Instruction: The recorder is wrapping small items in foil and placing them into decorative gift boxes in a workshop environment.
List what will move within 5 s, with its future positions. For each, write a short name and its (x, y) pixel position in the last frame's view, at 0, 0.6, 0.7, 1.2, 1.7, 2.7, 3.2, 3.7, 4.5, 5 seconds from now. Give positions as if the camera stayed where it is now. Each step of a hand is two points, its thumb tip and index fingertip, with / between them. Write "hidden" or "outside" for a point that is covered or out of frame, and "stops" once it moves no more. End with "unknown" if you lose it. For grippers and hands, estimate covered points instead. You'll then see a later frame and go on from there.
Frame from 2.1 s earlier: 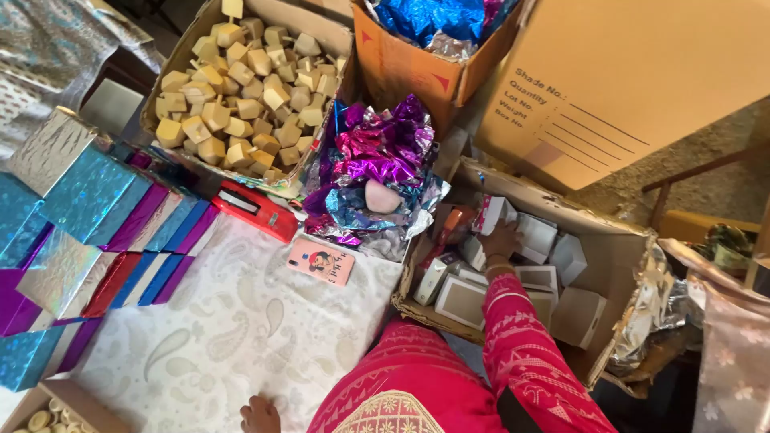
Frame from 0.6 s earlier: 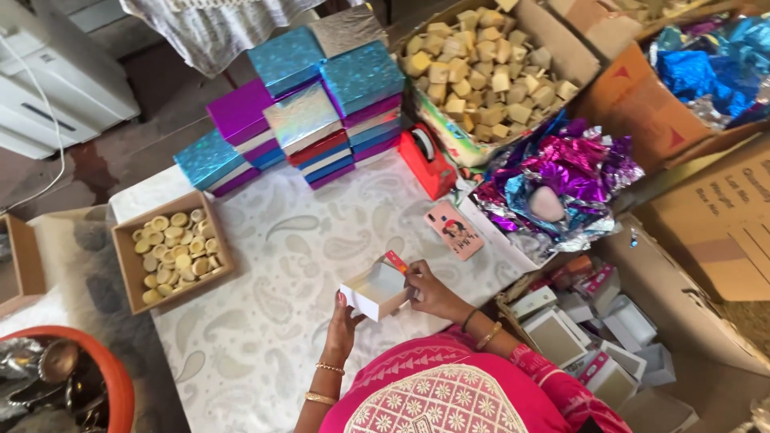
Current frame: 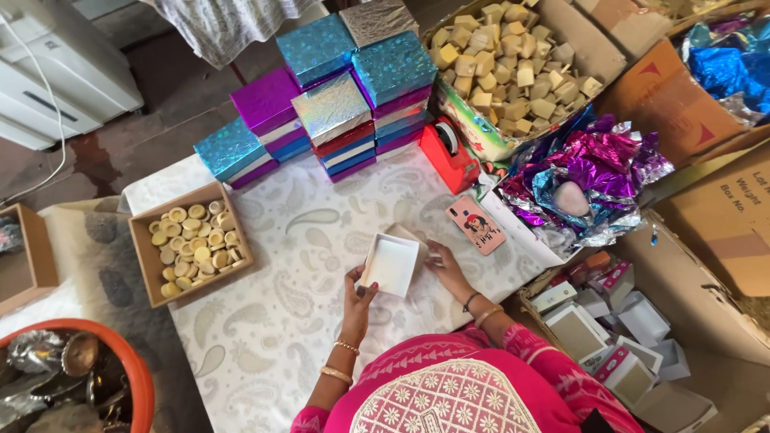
floral printed box lid: (409, 244) (394, 258) (393, 260) hidden hidden hidden hidden hidden hidden hidden
wooden spinning top: hidden hidden hidden hidden hidden (535, 64) (415, 213) (386, 243) stops
wooden spinning top: hidden hidden hidden hidden hidden hidden (414, 125) (385, 187) (347, 270) (324, 281)
left hand: (377, 286)/(365, 269) (395, 278)/(371, 262) (396, 283)/(370, 267) (383, 317)/(359, 280) (387, 319)/(362, 279) stops
right hand: (425, 263)/(428, 239) (412, 249)/(411, 225) (417, 249)/(414, 229) (515, 157)/(514, 154) (527, 105)/(538, 86) (519, 73)/(538, 69) (419, 228)/(417, 207) (393, 250)/(389, 229) (404, 274)/(406, 260) (395, 257)/(386, 237)

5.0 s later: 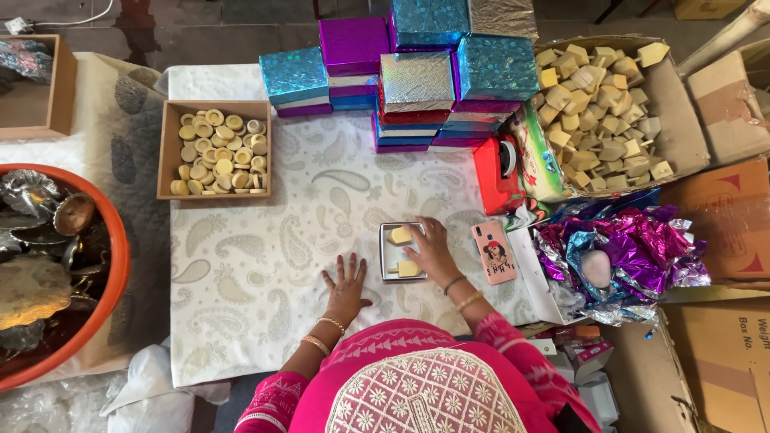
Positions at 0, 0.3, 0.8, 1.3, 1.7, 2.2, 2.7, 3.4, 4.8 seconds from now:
white box tray: (402, 251) (402, 251) (405, 249) (396, 218) stops
wooden spinning top: (401, 235) (399, 230) (391, 196) stops
left hand: (371, 304)/(362, 260) (371, 304)/(363, 260) (373, 303)/(364, 259) (374, 305)/(365, 259) (366, 288)/(359, 261) (253, 151)/(249, 143) (259, 148)/(253, 138) (235, 130)/(217, 131) (329, 236)/(325, 216)
right hand: (405, 248)/(405, 225) (397, 241)/(398, 221) (419, 250)/(430, 232) (412, 211)/(420, 200) (421, 232)/(425, 222) stops

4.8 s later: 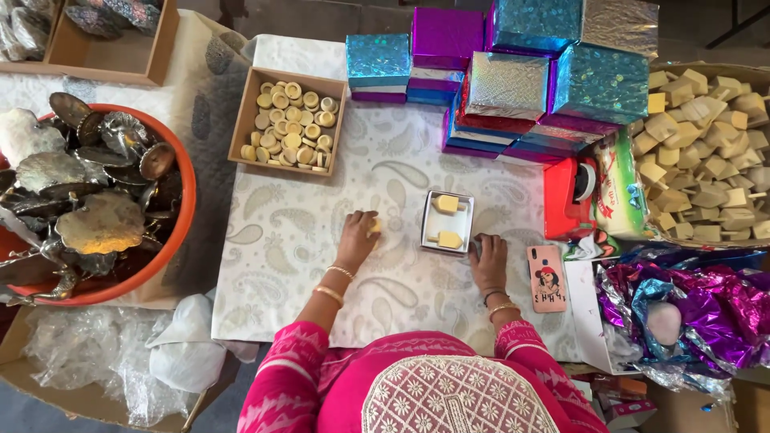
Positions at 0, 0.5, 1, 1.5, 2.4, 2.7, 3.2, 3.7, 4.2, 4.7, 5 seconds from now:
floral printed box lid: hidden hidden hidden hidden hidden hidden hidden hidden (443, 239) (431, 236) (418, 246)
round wooden disc: (375, 225) (376, 247) (429, 280) (436, 274) (441, 225) (432, 222) (432, 224) (438, 227) stops
left hand: (377, 234)/(377, 214) (379, 257)/(378, 238) (423, 287)/(431, 257) (440, 285)/(436, 263) (401, 281)/(396, 257) (398, 288)/(394, 266) (398, 289)/(394, 267) (398, 289)/(396, 267) (419, 237)/(421, 222) (417, 241)/(418, 229) (402, 255)/(399, 239)
right hand: (471, 246)/(477, 238) (471, 247)/(477, 240) (451, 281)/(454, 271) (440, 275)/(441, 264) (436, 230)/(444, 215) (429, 228)/(432, 211) (430, 233)/(433, 212) (463, 230)/(474, 219) (470, 232)/(478, 223) (474, 233)/(482, 227) (476, 230)/(484, 224)

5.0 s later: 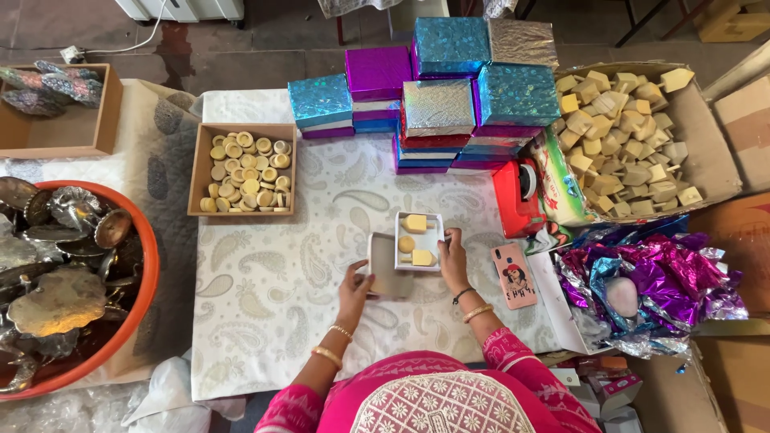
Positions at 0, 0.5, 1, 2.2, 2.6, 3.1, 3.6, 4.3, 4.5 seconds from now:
floral printed box lid: (389, 266) (373, 253) (403, 279) (412, 233) (412, 225) stops
left hand: (374, 277)/(369, 263) (373, 272)/(361, 256) (385, 295)/(367, 272) (406, 258)/(402, 230) (393, 253)/(412, 233) (418, 276)/(425, 251) (402, 336)/(412, 312) (450, 306)/(456, 304) (503, 299)/(512, 296)
right hand: (440, 240)/(446, 233) (423, 242)/(430, 231) (414, 292)/(424, 267) (430, 249)/(432, 230) (433, 274)/(435, 256) (458, 338)/(457, 314) (457, 335)/(456, 317) (628, 311)/(615, 308) (624, 296)/(632, 291)

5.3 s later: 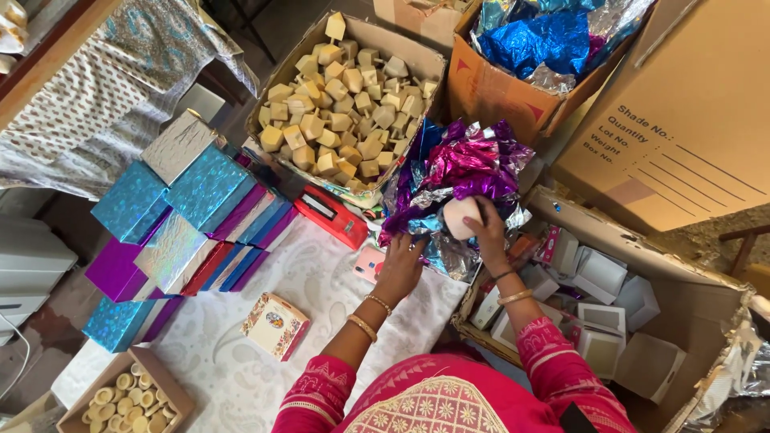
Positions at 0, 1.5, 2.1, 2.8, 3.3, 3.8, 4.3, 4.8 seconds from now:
smooth pale pink stone: (461, 216) (440, 237) (442, 233) (448, 229) (448, 229) (448, 229) hidden hidden
purple and silver foil sheet: (472, 183) (457, 191) (437, 181) (447, 193) (439, 185) (438, 185) (439, 190) (431, 202)
crumpled magenta foil sheet: (463, 159) (463, 159) (414, 154) (403, 180) stops
left hand: (419, 262)/(425, 236) (434, 202)/(445, 175) (411, 195)/(409, 187) (414, 230)/(418, 216) (404, 204)/(405, 198) (395, 203)/(395, 199) (400, 199)/(395, 203) (394, 204)/(389, 202)
right hand: (461, 219)/(471, 197) (432, 246)/(448, 211) (429, 240)/(447, 215) (475, 174)/(480, 176) (478, 173)/(475, 173) (431, 220)/(446, 204) (443, 218)/(444, 217) (448, 223)/(452, 205)

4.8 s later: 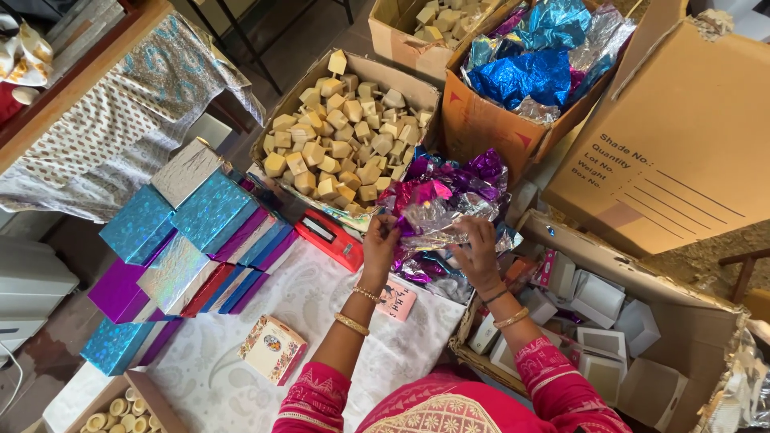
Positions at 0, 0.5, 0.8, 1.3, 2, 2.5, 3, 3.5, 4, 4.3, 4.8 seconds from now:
purple and silver foil sheet: (436, 224) (423, 234) (416, 237) (426, 260) (434, 265) (434, 272) (442, 261) (430, 282) (430, 279) (445, 275) (407, 298)
crumpled magenta foil sheet: (409, 197) (409, 197) (409, 197) (409, 197) (409, 197) (409, 197) (409, 197) (409, 197) (409, 197) (447, 187) (456, 188)
left hand: (399, 226)/(395, 223) (387, 242)/(384, 234) (387, 261)/(383, 250) (383, 295)/(395, 289) (427, 271)/(432, 249) (412, 274)/(417, 260) (429, 273)/(423, 250) (398, 285)/(402, 262) (416, 284)/(421, 254) (424, 297)/(437, 270) (371, 319)/(387, 297)
right hand: (452, 245)/(456, 228) (455, 241)/(457, 211) (464, 243)/(462, 210) (475, 245)/(465, 221) (451, 244)/(443, 230) (468, 229)/(457, 215) (479, 257)/(485, 232) (484, 235)/(493, 220) (436, 258)/(428, 250) (449, 216)/(451, 215) (463, 216)/(462, 212)

